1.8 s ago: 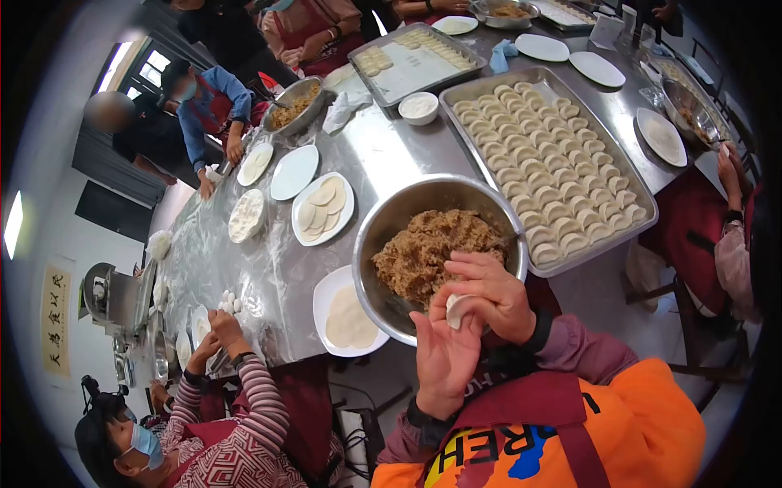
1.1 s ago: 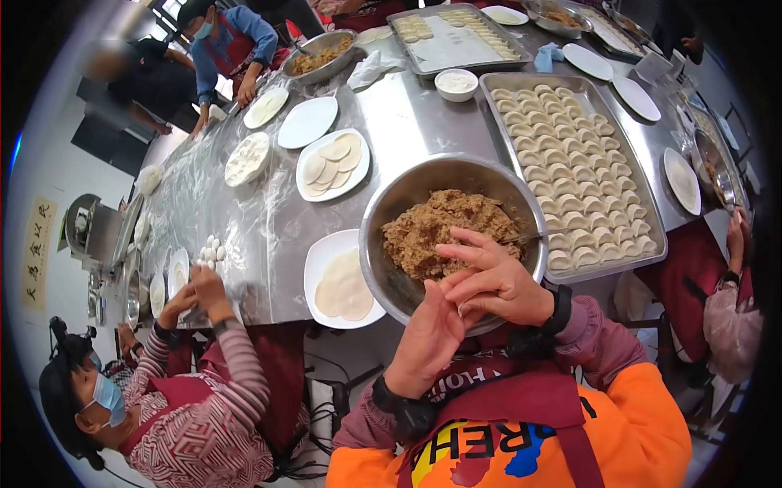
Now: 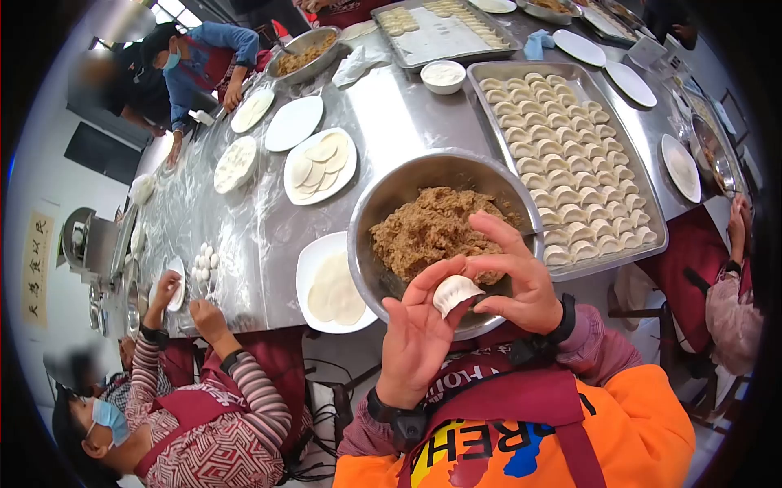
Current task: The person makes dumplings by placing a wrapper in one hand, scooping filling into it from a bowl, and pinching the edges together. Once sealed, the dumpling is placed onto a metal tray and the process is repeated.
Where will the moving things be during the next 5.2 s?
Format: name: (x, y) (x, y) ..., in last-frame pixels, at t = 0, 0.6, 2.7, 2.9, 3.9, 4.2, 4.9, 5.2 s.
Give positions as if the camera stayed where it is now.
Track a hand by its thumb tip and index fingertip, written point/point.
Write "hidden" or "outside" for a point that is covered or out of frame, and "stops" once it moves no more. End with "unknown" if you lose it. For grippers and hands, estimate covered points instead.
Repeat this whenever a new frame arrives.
pleated white dumpling: (456, 294) (480, 295) hidden hidden hidden hidden hidden hidden
dumpling wrapper with filling: hidden hidden hidden hidden hidden (337, 303) (274, 313) (310, 315)
flat metal filling spatula: (527, 234) (527, 234) (527, 234) (527, 234) (515, 244) (499, 247) (530, 219) (522, 234)
left hand: (379, 298)/(448, 262) (418, 289)/(476, 264) (308, 305)/(320, 284) (298, 308)/(310, 292) (316, 291)/(310, 288) (316, 305)/(309, 298) (267, 320)/(266, 308) (298, 321)/(302, 304)
right hand: (476, 308)/(466, 265) (482, 300)/(474, 281) (585, 103)/(584, 102) (584, 99)/(584, 99) (548, 259)/(543, 237) (527, 257)/(524, 251) (546, 224)/(545, 218) (529, 247)/(527, 237)

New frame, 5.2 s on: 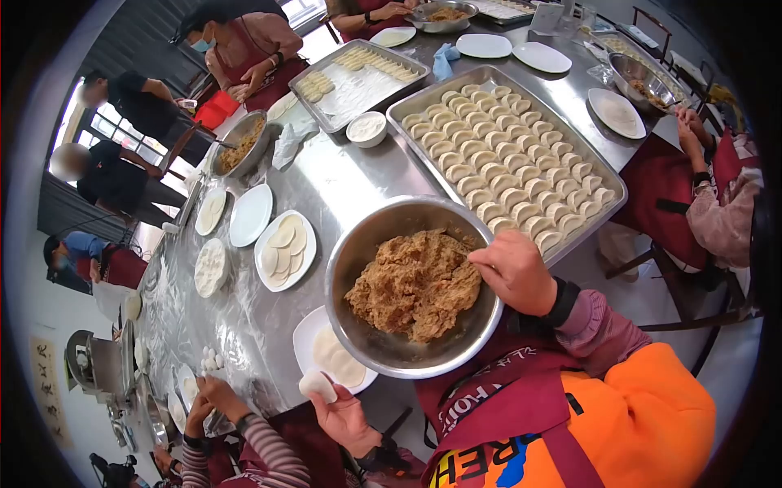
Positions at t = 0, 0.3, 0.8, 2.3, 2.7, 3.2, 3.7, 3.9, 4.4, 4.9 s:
dumpling wrapper with filling: (316, 387) (351, 361) (385, 319) (379, 330) (366, 324) (390, 328) (418, 341) (417, 348) (399, 343) (407, 339)
flat metal filling spatula: (470, 257) (461, 263) (439, 274) (427, 262) (440, 238) (472, 253) stops
left hand: (308, 394)/(307, 379) (343, 372)/(334, 352) (335, 348)/(371, 303) (330, 351)/(366, 313) (316, 350)/(348, 313) (340, 346)/(378, 308) (425, 349)/(417, 311) (432, 350)/(423, 318) (411, 353)/(384, 321) (422, 344)/(394, 314)
right hand: (482, 266)/(476, 259) (478, 278)/(471, 272) (489, 266)/(474, 258) (445, 233)/(435, 237) (469, 206)/(460, 210) (485, 274)/(470, 254) (428, 341)/(429, 336) (414, 345)/(415, 338) (425, 328)/(420, 319) (431, 330)/(431, 320)

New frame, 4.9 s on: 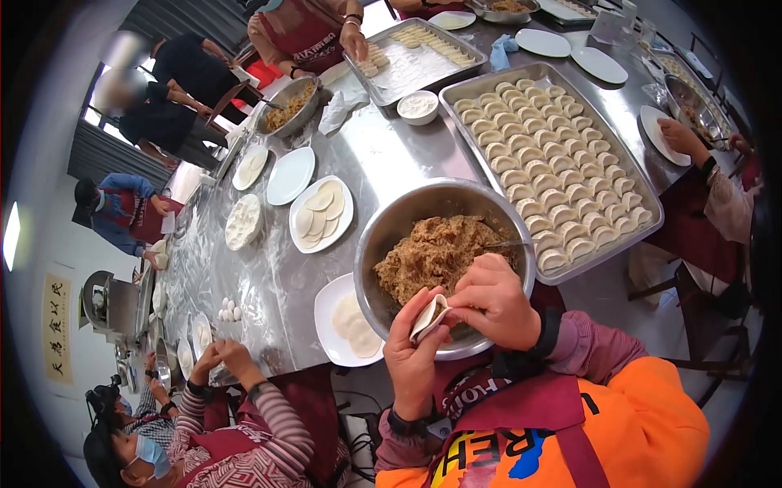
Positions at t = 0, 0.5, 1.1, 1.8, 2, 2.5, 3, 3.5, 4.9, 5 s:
dumpling wrapper with filling: (429, 318) (431, 321) (434, 319) (438, 321) (441, 320) (440, 316) (430, 310) (438, 314) (434, 306) (438, 303)
left hand: (443, 327)/(421, 292) (445, 322)/(432, 299) (439, 322)/(431, 298) (446, 327)/(441, 301) (448, 328)/(439, 297) (446, 325)/(442, 299) (433, 317)/(412, 284) (445, 318)/(435, 287) (438, 314)/(431, 289) (437, 314)/(429, 288)
right hand: (454, 314)/(456, 304) (456, 314)/(458, 304) (455, 316)/(455, 310) (451, 320)/(458, 312) (450, 314)/(453, 306) (452, 315)/(455, 308) (448, 310)/(451, 303) (447, 309)/(448, 301) (439, 308)/(442, 299) (440, 305)/(441, 297)

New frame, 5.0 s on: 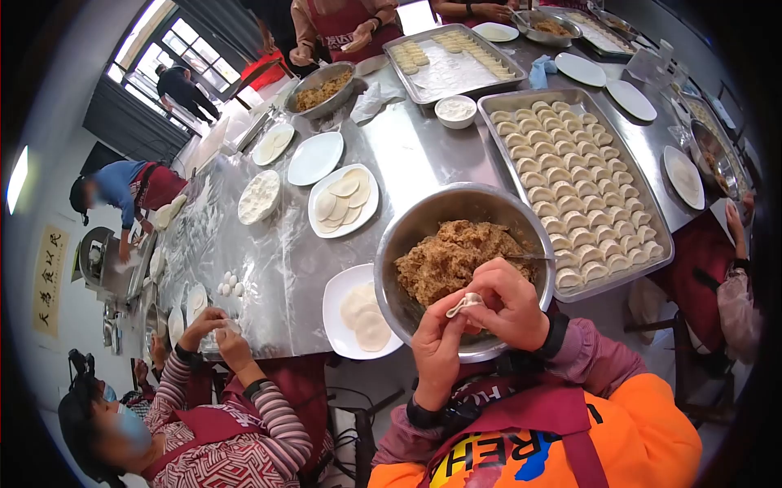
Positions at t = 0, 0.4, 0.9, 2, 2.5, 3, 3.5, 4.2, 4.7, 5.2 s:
dumpling wrapper with filling: (466, 304) (459, 313) (465, 313) hidden (461, 317) (465, 312) (466, 322) hidden hidden (450, 326)
left hand: (462, 314)/(457, 288) (455, 313)/(449, 284) (465, 317)/(449, 280) (471, 323)/(464, 300) (467, 328)/(461, 299) (414, 324)/(453, 292) (407, 326)/(463, 292) (404, 312)/(462, 299) (411, 312)/(460, 304) (418, 313)/(469, 302)
right hand: (469, 305)/(472, 297) (462, 308)/(463, 302) (464, 306)/(464, 298) (467, 324)/(457, 320) (472, 311)/(464, 304) (468, 308)/(458, 295) (468, 317)/(455, 308) (451, 342)/(447, 339) (447, 355)/(446, 345) (460, 337)/(454, 336)

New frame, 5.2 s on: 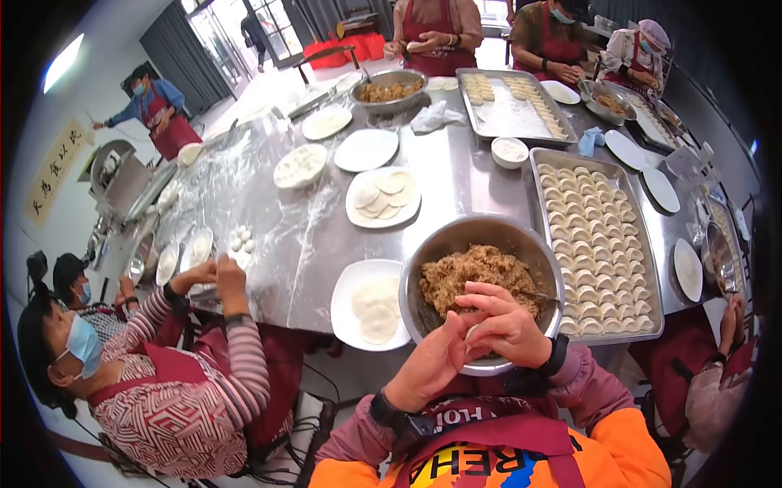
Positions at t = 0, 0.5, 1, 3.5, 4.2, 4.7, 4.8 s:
dumpling wrapper with filling: (472, 332) (504, 334) (548, 345) hidden hidden hidden hidden
left hand: (448, 311)/(492, 315) (461, 311)/(508, 311) (504, 317)/(546, 320) unknown
right hand: (476, 345)/(473, 341) (509, 330)/(502, 320) (557, 342)/(554, 323) unknown

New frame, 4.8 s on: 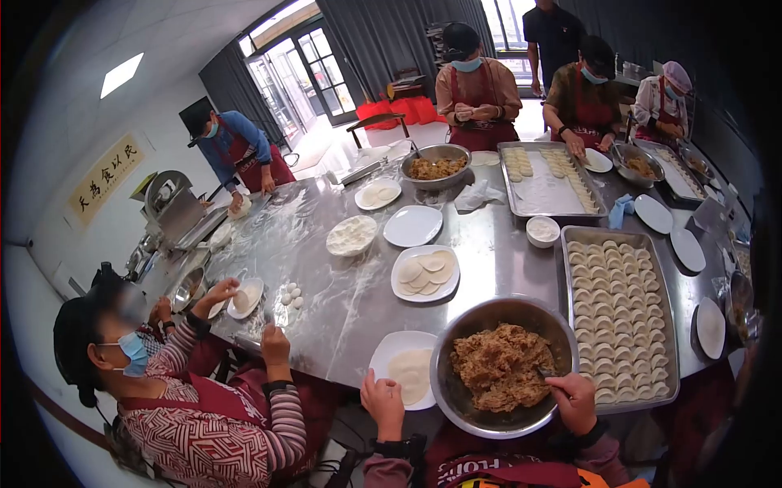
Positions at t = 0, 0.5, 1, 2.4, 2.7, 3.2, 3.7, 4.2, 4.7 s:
round dumpling wrapper: (412, 386) (408, 381) (381, 374) (455, 378) (507, 366) (477, 363) (407, 373) (436, 379) (483, 371)
flat metal filling spatula: (546, 377) (542, 371) (570, 365) (564, 364) (531, 371) (518, 394) (546, 381) (547, 379) (516, 377)
left hand: (400, 388)/(391, 386) (410, 386)/(404, 383) (375, 373)/(374, 368) (426, 377)/(450, 362) (466, 362)/(503, 350) (433, 362)/(473, 350) (372, 377)/(402, 361) (399, 379)/(431, 363) (441, 370)/(479, 356)
right hand: (554, 389)/(551, 380) (547, 385)/(548, 379) (577, 374)/(577, 367) (589, 358)/(580, 356) (561, 399)/(556, 390) (547, 421)/(543, 414) (568, 383)/(564, 378) (567, 374)/(560, 372) (551, 401)/(546, 391)

